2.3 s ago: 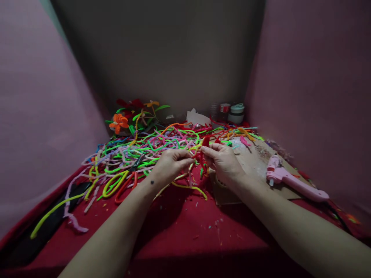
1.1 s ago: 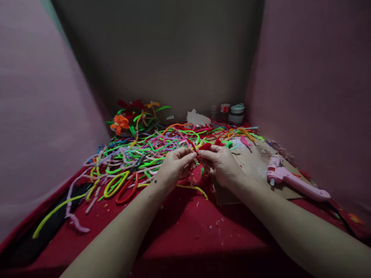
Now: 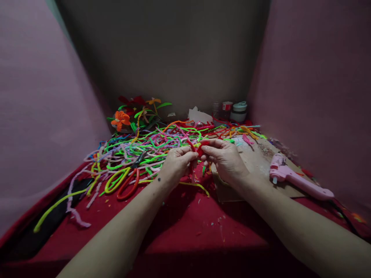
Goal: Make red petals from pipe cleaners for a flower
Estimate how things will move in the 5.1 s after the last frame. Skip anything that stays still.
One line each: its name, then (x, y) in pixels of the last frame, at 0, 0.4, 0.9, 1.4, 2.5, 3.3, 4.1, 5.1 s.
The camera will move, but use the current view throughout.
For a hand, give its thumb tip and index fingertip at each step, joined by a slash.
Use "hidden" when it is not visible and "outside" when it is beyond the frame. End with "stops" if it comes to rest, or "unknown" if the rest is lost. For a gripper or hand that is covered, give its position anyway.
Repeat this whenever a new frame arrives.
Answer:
left hand: (199, 155)/(195, 163) (198, 152)/(195, 158) (197, 151)/(196, 157) (198, 153)/(194, 160) (199, 153)/(197, 155) (198, 150)/(197, 157) (201, 152)/(199, 162) (204, 155)/(199, 164)
right hand: (202, 148)/(202, 145) (204, 150)/(204, 146) (201, 149)/(200, 148) (200, 150)/(200, 149) (197, 152)/(197, 150) (195, 154)/(195, 153) (200, 149)/(200, 153) (203, 143)/(202, 147)

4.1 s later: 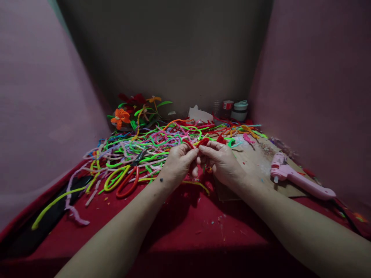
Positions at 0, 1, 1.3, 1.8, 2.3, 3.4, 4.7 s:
left hand: (201, 150)/(200, 161) (205, 153)/(199, 162) (204, 154)/(199, 162) (203, 154)/(198, 160) (200, 155)/(198, 153) (198, 158)/(200, 158) (204, 158)/(202, 162)
right hand: (200, 147)/(201, 151) (204, 141)/(203, 145) (203, 145)/(201, 150) (205, 142)/(201, 148) (199, 150)/(198, 152) (201, 151)/(207, 156) (207, 139)/(206, 141)

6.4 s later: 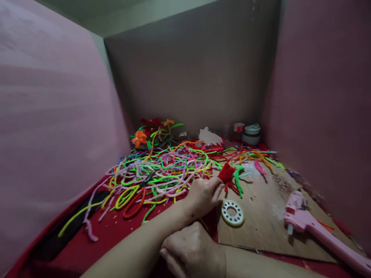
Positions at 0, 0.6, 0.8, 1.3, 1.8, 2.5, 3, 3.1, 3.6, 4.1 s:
long red pipe cleaner: hidden hidden hidden (233, 148) (248, 112) (199, 170) (194, 177) (193, 176) (193, 170) (190, 173)
right hand: (164, 255)/(170, 260) (163, 257)/(167, 269) (183, 205)/(188, 219) (235, 147)/(235, 146) (241, 114)/(241, 117) (205, 173)/(202, 178) (196, 186)/(200, 201) (198, 185)/(198, 196) (202, 183)/(202, 182) (194, 187)/(191, 190)

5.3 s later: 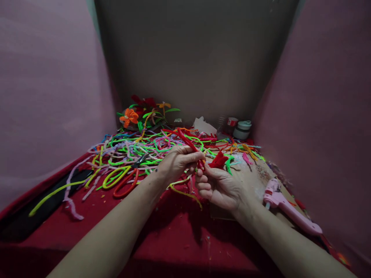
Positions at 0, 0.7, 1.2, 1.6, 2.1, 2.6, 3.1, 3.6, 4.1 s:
long red pipe cleaner: (194, 150) (199, 151) (195, 156) (197, 156) (198, 156) (198, 156) (201, 154) (211, 159) (207, 160)
left hand: (205, 155)/(203, 162) (211, 161)/(204, 165) (204, 152)/(194, 159) (209, 160)/(202, 164) (209, 160)/(204, 165) (204, 159)/(199, 165) (204, 158)/(199, 165) (206, 164)/(207, 166) (201, 173)/(198, 178)
right hand: (201, 168)/(201, 174) (203, 169)/(201, 172) (201, 168)/(199, 177) (203, 170)/(200, 172) (202, 168)/(201, 169) (201, 170)/(200, 172) (203, 166)/(202, 166) (207, 168)/(209, 173) (202, 176)/(205, 185)

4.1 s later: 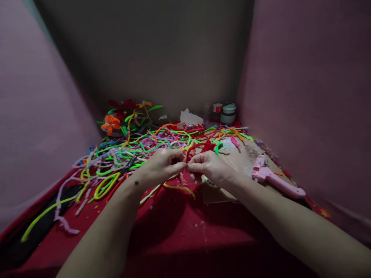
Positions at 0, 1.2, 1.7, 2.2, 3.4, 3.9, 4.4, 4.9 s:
long red pipe cleaner: (189, 151) (193, 146) (193, 145) (187, 156) (191, 153) (192, 155) (197, 159) (199, 155)
left hand: (185, 165)/(182, 170) (193, 155)/(187, 162) (189, 155)/(188, 161) (187, 160)/(185, 170) (192, 154)/(192, 155) (193, 154)/(192, 155) (200, 163)/(194, 167) (195, 156)/(189, 153)
right hand: (187, 168)/(191, 175) (193, 160)/(197, 170) (189, 160)/(192, 156) (191, 162)/(185, 159) (189, 159)/(190, 166) (187, 163)/(189, 165) (196, 153)/(199, 154) (198, 153)/(202, 153)

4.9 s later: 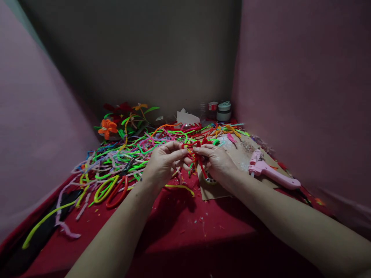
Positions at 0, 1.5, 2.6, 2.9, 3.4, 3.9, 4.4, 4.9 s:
left hand: (191, 153)/(185, 151) (191, 152)/(186, 149) (196, 158)/(195, 161) (198, 157)/(192, 159) (200, 158)/(197, 157) (195, 156)/(193, 160) (197, 157)/(194, 160) (190, 152)/(186, 157)
right hand: (194, 151)/(198, 150) (192, 151)/(198, 154) (193, 152)/(198, 156) (192, 152)/(198, 156) (195, 149)/(200, 152) (193, 153)/(194, 153) (196, 148)/(198, 150) (191, 155)/(195, 159)

